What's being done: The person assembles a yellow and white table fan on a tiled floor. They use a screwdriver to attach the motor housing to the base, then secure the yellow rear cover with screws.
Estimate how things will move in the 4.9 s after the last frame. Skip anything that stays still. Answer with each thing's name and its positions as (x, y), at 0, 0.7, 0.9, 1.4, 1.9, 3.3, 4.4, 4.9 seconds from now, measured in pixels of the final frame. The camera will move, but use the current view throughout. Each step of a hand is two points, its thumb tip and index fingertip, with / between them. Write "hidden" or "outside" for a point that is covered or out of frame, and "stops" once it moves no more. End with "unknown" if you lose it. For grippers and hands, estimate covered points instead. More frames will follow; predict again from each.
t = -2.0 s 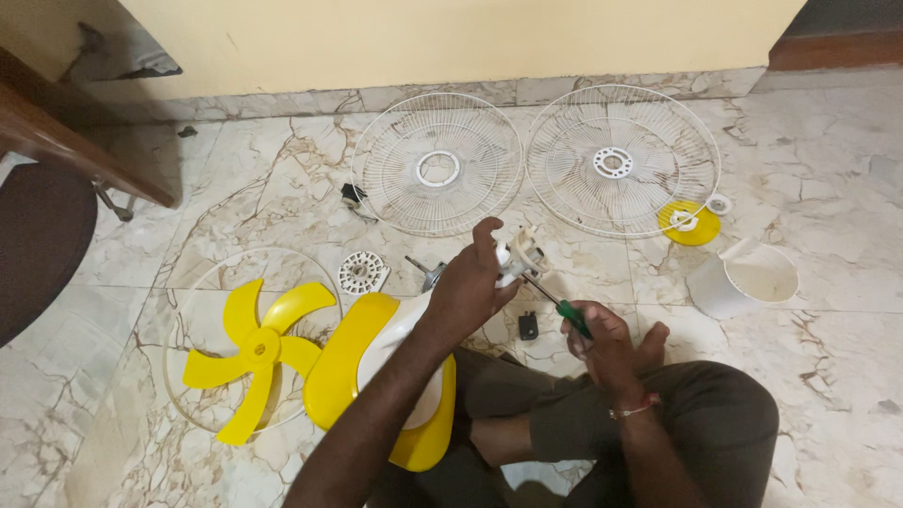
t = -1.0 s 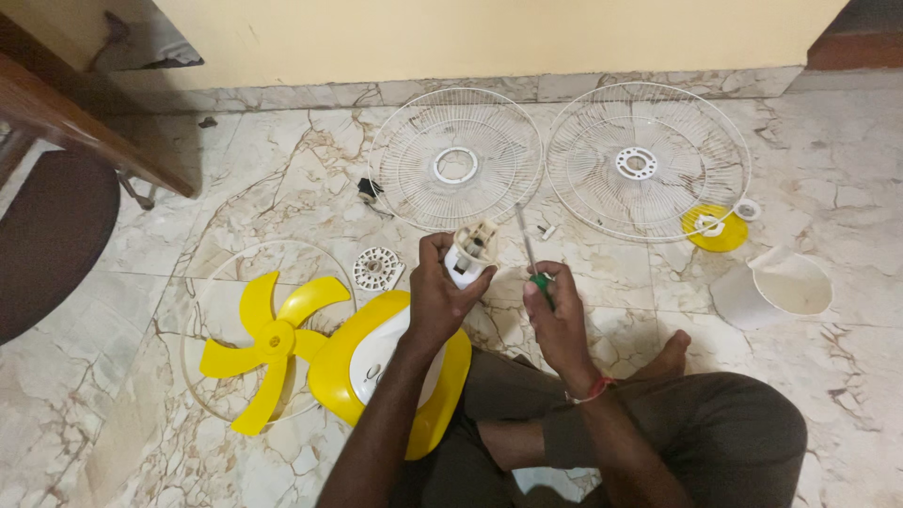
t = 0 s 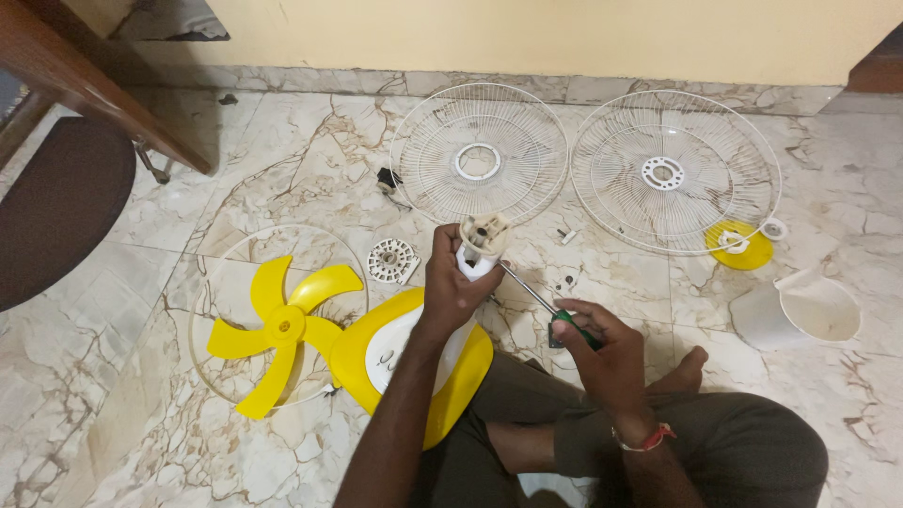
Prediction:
yellow and white fan base: (409, 360) (575, 428) (589, 456) (574, 444) stops
green-handled screwdriver: (553, 310) (666, 287) (639, 283) (593, 270) (583, 268) (580, 268) (574, 272) (629, 274)
cream plastic motor bracket: (484, 233) (564, 239) (557, 271) (532, 274) (529, 274) (527, 276) (529, 273) (537, 277)
left hand: (503, 265)/(475, 232) (609, 282)/(573, 252) (599, 310)/(584, 281) (569, 307)/(561, 292) (561, 305)/(546, 294) (552, 309)/(547, 295) (554, 309)/(546, 294) (559, 313)/(548, 297)
right hand: (555, 325)/(558, 303) (651, 295)/(714, 268) (623, 287)/(673, 248) (593, 274)/(626, 244) (598, 267)/(613, 242) (581, 267)/(606, 242) (584, 280)/(602, 255) (635, 276)/(645, 268)

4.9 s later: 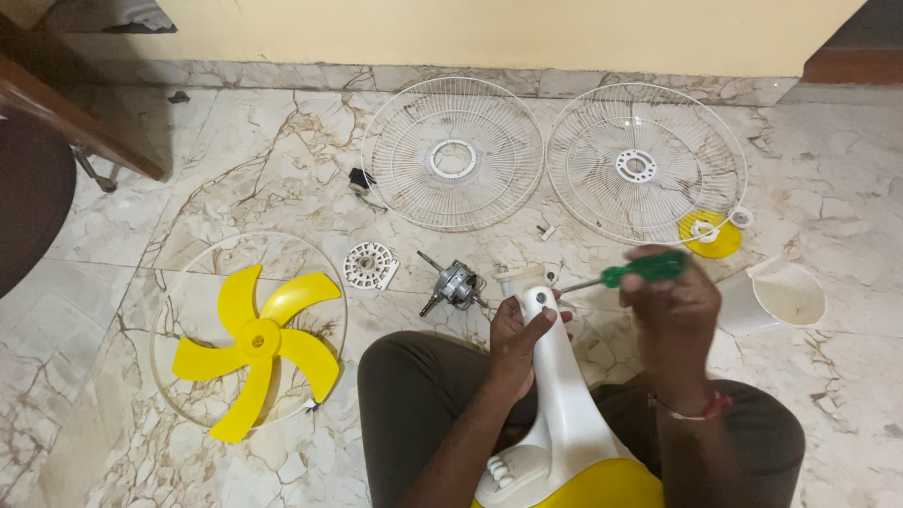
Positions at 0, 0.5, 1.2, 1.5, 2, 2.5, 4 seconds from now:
yellow and white fan base: (564, 444) (496, 397) (479, 388) (570, 431) (568, 428) (459, 375) (443, 451)
green-handled screwdriver: (621, 274) (628, 264) (686, 306) (668, 290) (647, 280) (638, 290) (582, 295)
cream plastic motor bracket: (525, 278) (651, 286) (636, 266) (540, 245) (550, 265) (345, 221) (393, 353)
small metal bolt: hidden hidden (631, 306) (618, 308) (586, 305) (565, 302) (565, 302)
left hand: (549, 314)/(536, 297) (630, 330)/(613, 275) (628, 301)/(602, 235) (582, 292)/(563, 246) (581, 320)/(565, 273) (414, 269)/(425, 242) (454, 394)/(442, 330)
right hand: (627, 275)/(637, 267) (680, 277)/(654, 266) (670, 258)/(642, 251) (650, 258)/(623, 273) (605, 285)/(612, 292) (611, 317)/(614, 305) (484, 368)/(466, 357)

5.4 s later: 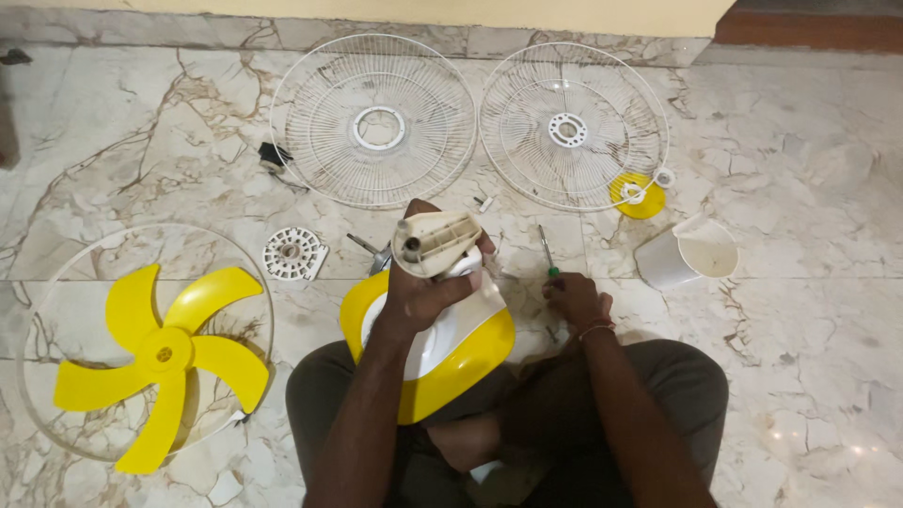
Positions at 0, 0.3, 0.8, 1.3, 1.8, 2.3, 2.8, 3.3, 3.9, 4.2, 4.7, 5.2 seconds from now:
yellow and white fan base: (435, 339) (449, 340) (446, 344) (446, 344) (447, 360) (425, 407) (409, 416) (343, 329) (261, 221) (240, 320) (263, 417) (247, 425)
cream plastic motor bracket: (436, 240) (471, 235) (472, 231) (475, 236) (514, 258) (563, 314) (646, 268) (612, 268) (531, 240) (508, 233) (547, 261) (513, 227)
left hand: (476, 280)/(453, 229) (491, 284)/(478, 233) (493, 285)/(486, 228) (491, 286)/(490, 234) (527, 292)/(502, 233) (542, 344)/(523, 290) (525, 356)/(503, 306) (512, 308)/(500, 251) (326, 186)/(308, 164) (331, 293)/(319, 264) (324, 389)/(316, 352) (350, 385)/(342, 342)
right hand: (549, 294)/(548, 289) (548, 291)/(547, 283) (557, 318)/(565, 310) (567, 307)/(577, 303) (558, 273)/(562, 255) (554, 311)/(536, 258) (643, 261)/(641, 235) (614, 272)/(616, 241) (540, 267)/(549, 235) (510, 270)/(528, 238) (548, 274)/(529, 282) (535, 229)/(523, 228)

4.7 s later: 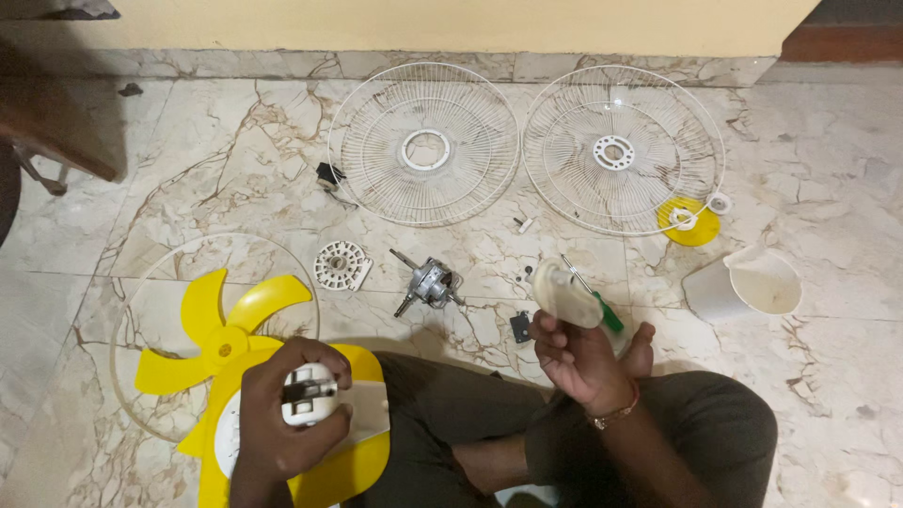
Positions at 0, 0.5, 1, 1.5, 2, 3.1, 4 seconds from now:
yellow and white fan base: (289, 430) (274, 437) (278, 414) (295, 404) (352, 377) (543, 471) (519, 370)
green-handled screwdriver: (598, 301) (598, 301) (598, 301) (598, 301) (614, 271) (617, 265) (630, 295)
cream plastic motor bracket: (564, 294) (531, 258) (477, 269) (491, 271) stops
left hand: (346, 407)/(340, 372) (369, 405)/(364, 364) (403, 359)/(376, 316) (442, 354)/(416, 303) (472, 448)/(465, 398) (460, 448)/(467, 362) (401, 295)/(420, 288)
right hand: (575, 302)/(555, 309) (561, 257)/(549, 255) (491, 264)/(495, 264) (584, 283)/(599, 258) (613, 294)/(625, 294) (635, 284)/(622, 285) (588, 333)/(610, 339)

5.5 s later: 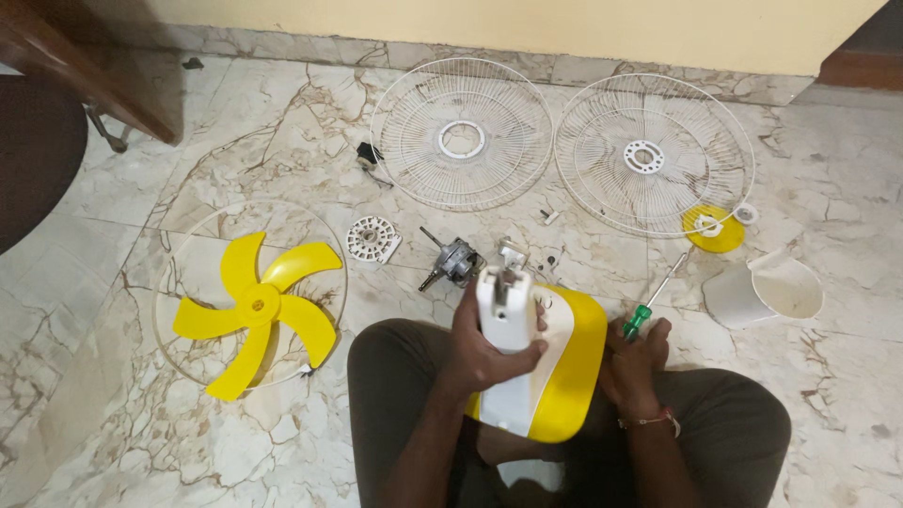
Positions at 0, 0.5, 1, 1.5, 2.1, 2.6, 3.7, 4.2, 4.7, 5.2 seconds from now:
yellow and white fan base: (536, 360) (497, 307) (440, 279) (435, 281) (432, 263) (555, 308) (565, 332) (548, 336) (546, 347) (550, 355)
green-handled screwdriver: (646, 306) (616, 305) (610, 304) (606, 306) (603, 306) (648, 258) (666, 263) (660, 294) (664, 301) (699, 312)
left hand: (538, 346)/(514, 286) (570, 370)/(571, 328) (539, 340)/(565, 310) (546, 331)/(566, 304) (538, 329)/(567, 298) (496, 314)/(479, 255) (509, 321)/(497, 287) (483, 312)/(480, 292) (473, 309)/(483, 297) (494, 306)/(534, 320)
right hand: (612, 325)/(619, 328) (592, 326)/(582, 319) (597, 323)/(584, 321) (597, 325)/(586, 323) (593, 326)/(586, 318) (643, 321)/(609, 309) (640, 304)/(608, 297) (630, 334)/(621, 321) (609, 327)/(629, 341) (623, 316)/(651, 336)

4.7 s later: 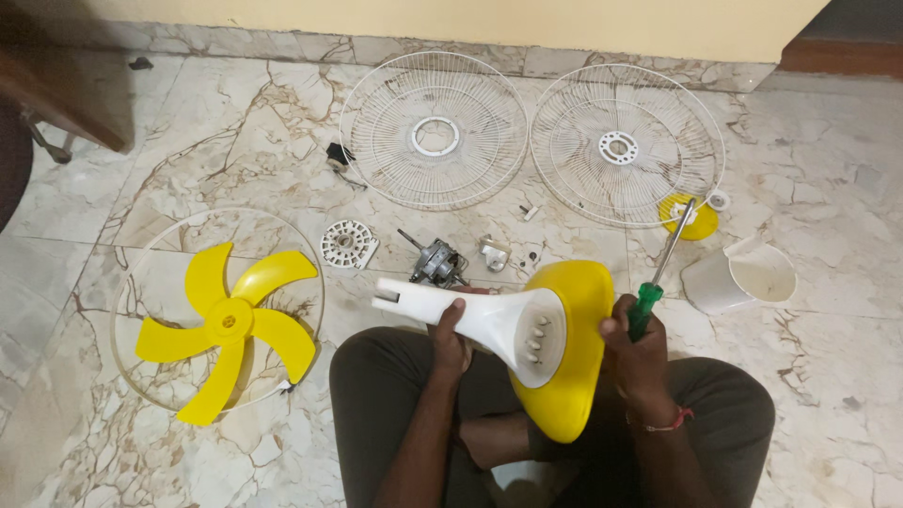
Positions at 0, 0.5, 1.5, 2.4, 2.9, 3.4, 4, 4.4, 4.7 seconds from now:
yellow and white fan base: (536, 339) (541, 347) (548, 364) (485, 333) (468, 342) (493, 323) (504, 294) (502, 290) (499, 283)
green-handled screwdriver: (653, 286) (690, 296) (678, 314) (580, 365) (443, 348) (492, 306) (502, 249) (496, 236) (461, 225)
left hand: (460, 303)/(470, 290) (481, 299)/(522, 311) (487, 399)/(506, 328) (396, 333)/(419, 313) (391, 340)/(405, 316) (440, 310)/(435, 279) (452, 269)/(449, 242) (449, 264)/(447, 240) (444, 260)/(442, 236)
right hand: (600, 315)/(620, 328) (614, 304)/(643, 322) (612, 318)/(634, 339) (595, 373)/(613, 344) (447, 352)/(460, 313) (491, 311)/(509, 270) (500, 252)/(515, 207) (490, 244)/(502, 200) (452, 246)/(463, 198)

